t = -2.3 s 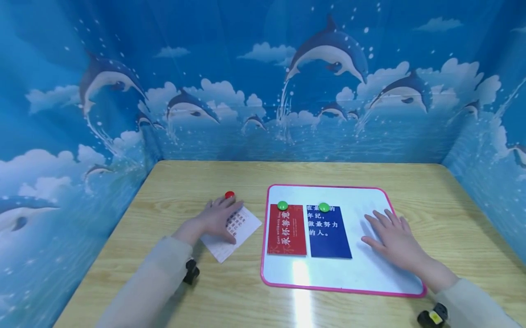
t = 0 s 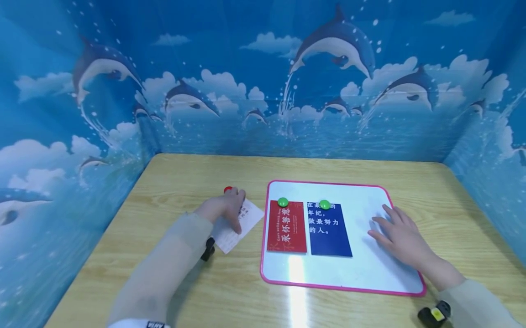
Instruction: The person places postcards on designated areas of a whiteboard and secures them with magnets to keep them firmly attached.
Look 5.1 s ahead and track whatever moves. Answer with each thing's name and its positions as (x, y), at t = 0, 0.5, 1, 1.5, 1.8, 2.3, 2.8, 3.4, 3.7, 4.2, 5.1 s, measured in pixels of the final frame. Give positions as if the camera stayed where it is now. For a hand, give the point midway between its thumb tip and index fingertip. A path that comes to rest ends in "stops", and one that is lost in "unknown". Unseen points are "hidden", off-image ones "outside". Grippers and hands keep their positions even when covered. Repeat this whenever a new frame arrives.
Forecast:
white postcard with red text: (236, 225) (237, 221) (236, 221) (235, 222) (236, 227) (232, 223) (234, 218) (238, 213) (249, 210) (272, 203) (338, 215)
left hand: (243, 213) (242, 210) (241, 211) (233, 204) (233, 206) (224, 203) (224, 199) (225, 193) (235, 190) (255, 183) (321, 192)
right hand: (370, 226) (369, 225) (369, 225) (373, 224) (375, 225) (378, 223) (391, 225) (391, 224) unknown

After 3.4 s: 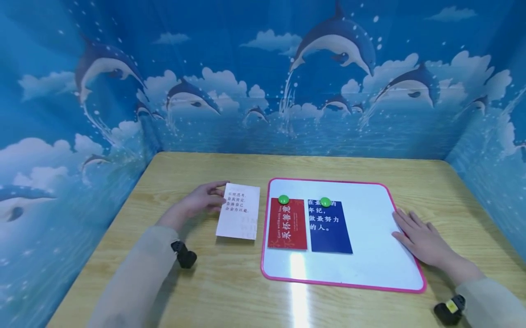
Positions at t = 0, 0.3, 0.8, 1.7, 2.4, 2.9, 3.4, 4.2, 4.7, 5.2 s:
white postcard with red text: (239, 210) (250, 207) (272, 200) (338, 212) (353, 225) (364, 224) (368, 225) stops
left hand: (226, 191) (235, 188) (256, 181) (321, 190) (336, 201) (346, 202) (349, 202) (342, 185) unknown

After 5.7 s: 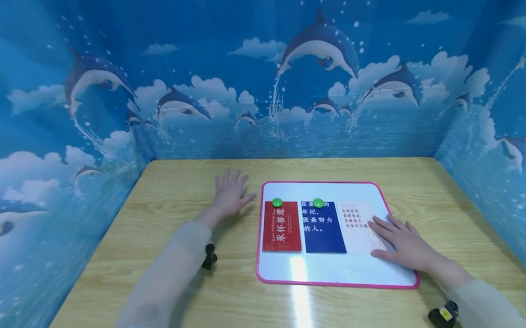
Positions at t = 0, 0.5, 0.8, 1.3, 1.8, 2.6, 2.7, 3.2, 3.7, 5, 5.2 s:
red round magnet: (224, 194) (224, 194) (223, 194) (223, 194) (224, 194) (238, 190) (240, 189) (266, 185) (302, 185) (355, 198) (355, 199)
left hand: (251, 184) (232, 189) (225, 191) (223, 194) (224, 194) (238, 191) (240, 190) (266, 186) (302, 186) (356, 197) (357, 196)

